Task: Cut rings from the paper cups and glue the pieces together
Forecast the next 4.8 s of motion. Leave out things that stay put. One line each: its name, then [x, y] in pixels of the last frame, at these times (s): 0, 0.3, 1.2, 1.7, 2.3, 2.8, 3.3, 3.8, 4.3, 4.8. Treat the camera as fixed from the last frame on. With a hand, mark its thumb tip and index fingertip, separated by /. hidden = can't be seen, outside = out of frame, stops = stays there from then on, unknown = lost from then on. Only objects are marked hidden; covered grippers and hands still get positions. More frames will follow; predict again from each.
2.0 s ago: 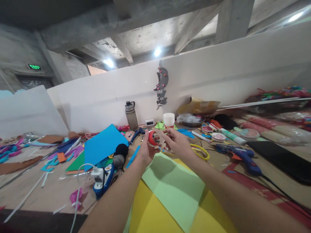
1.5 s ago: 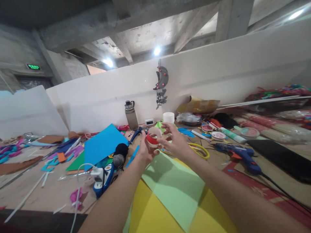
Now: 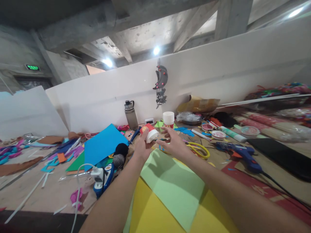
cut red and white paper cup: [149, 134] [155, 137] [157, 136] [156, 134] [155, 132] [159, 133] [158, 132] stops
left hand: [148, 128]/[150, 129] [150, 128]/[157, 133] [152, 129]/[160, 132] [151, 129]/[158, 131] [159, 133]/[154, 126] [159, 135]/[152, 128] [159, 135]/[151, 127] [158, 133]/[157, 132] [152, 131]/[153, 129] [148, 130]/[151, 130]
right hand: [157, 140]/[159, 129] [159, 139]/[159, 132] [163, 137]/[167, 138] [165, 136]/[166, 136] [161, 134]/[163, 131] [165, 134]/[167, 128] [165, 135]/[164, 135] [165, 137]/[166, 138] [162, 137]/[159, 138] [168, 130]/[167, 128]

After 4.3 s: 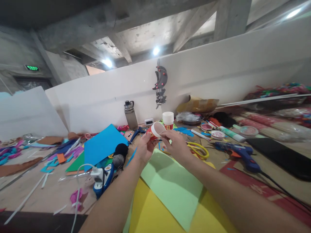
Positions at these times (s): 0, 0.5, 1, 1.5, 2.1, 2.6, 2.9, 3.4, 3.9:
cut red and white paper cup: [156, 131] [156, 132] [161, 141] [161, 148] [156, 160] [158, 152] [159, 155] [164, 143] [164, 143]
small light green paper sheet: [173, 184] [173, 184] [173, 184] [173, 184] [173, 184] [173, 184] [173, 187] [175, 187] [175, 190]
left hand: [151, 131]/[153, 129] [148, 130]/[151, 130] [158, 137]/[156, 143] [148, 131]/[153, 139] [146, 127]/[150, 137] [146, 128]/[151, 138] [157, 138]/[155, 144] [157, 158]/[158, 153] [159, 154]/[156, 152]
right hand: [161, 137]/[158, 138] [168, 130]/[166, 128] [165, 128]/[163, 135] [164, 159]/[157, 146] [161, 173]/[155, 155] [160, 164]/[155, 149] [163, 166]/[155, 152] [165, 152]/[163, 139] [165, 152]/[162, 139]

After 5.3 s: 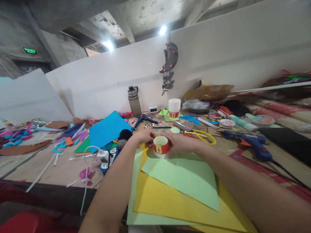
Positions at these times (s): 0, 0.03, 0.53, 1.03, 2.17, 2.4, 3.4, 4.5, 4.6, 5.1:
left hand: [154, 142]/[157, 142] [154, 142]/[157, 142] [153, 143]/[157, 143] [153, 144]/[157, 144] [162, 156]/[162, 137] [163, 155]/[162, 139] [164, 157]/[165, 139] [163, 157]/[164, 140] [163, 157]/[164, 140] [162, 151]/[161, 136]
right hand: [167, 157]/[158, 142] [167, 157]/[158, 142] [167, 157]/[157, 144] [167, 157]/[157, 144] [168, 157]/[158, 143] [170, 147]/[160, 139] [169, 140]/[165, 141] [167, 138]/[166, 140] [167, 138]/[166, 140] [168, 136]/[168, 138]

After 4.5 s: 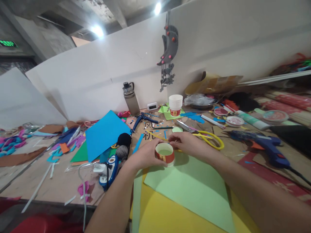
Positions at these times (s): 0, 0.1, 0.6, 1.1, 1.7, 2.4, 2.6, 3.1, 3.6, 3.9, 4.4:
left hand: [167, 166]/[166, 145] [167, 166]/[167, 146] [166, 160]/[164, 142] [167, 165]/[168, 146] [167, 160]/[164, 141] [165, 165]/[169, 144] [165, 165]/[168, 145] [167, 166]/[165, 146] [167, 165]/[165, 145] [167, 167]/[167, 146] [154, 153]/[161, 148]

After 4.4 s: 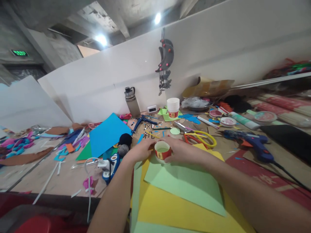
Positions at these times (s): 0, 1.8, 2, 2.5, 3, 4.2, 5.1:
cut red and white paper cup: [162, 151] [162, 151] [163, 151] [162, 152] [161, 152] [163, 135] [160, 132]
small light green paper sheet: [187, 183] [185, 173] stops
left hand: [153, 151]/[159, 147] [153, 150]/[161, 148] [153, 150]/[160, 147] [152, 150]/[160, 148] [152, 150]/[160, 148] [154, 133]/[159, 128] [160, 141]/[154, 125]
right hand: [165, 158]/[158, 147] [166, 158]/[157, 145] [166, 159]/[157, 143] [165, 161]/[157, 146] [165, 162]/[158, 148] [162, 142]/[162, 127] [162, 134]/[163, 123]

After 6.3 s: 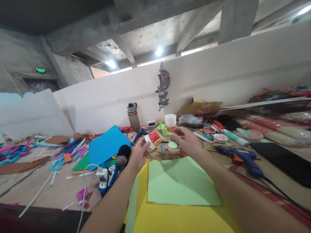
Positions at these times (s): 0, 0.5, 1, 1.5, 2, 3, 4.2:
cut red and white paper cup: [153, 139] [152, 127] [147, 132] [143, 131] [140, 129] [144, 129] [144, 130]
scissors with red and yellow handles: [183, 151] [185, 147] [184, 131] [174, 135] [169, 144] [166, 150] [166, 150]
left hand: [150, 141]/[150, 136] [148, 129]/[147, 131] [146, 135]/[142, 134] [143, 133]/[138, 133] [135, 131]/[140, 131] [145, 134]/[138, 130] [143, 134]/[138, 129]
right hand: [172, 133]/[171, 131] [191, 152]/[185, 143] [187, 136]/[187, 125] [174, 138]/[173, 130] [167, 144]/[163, 144] [167, 151]/[163, 151] [168, 151]/[163, 149]

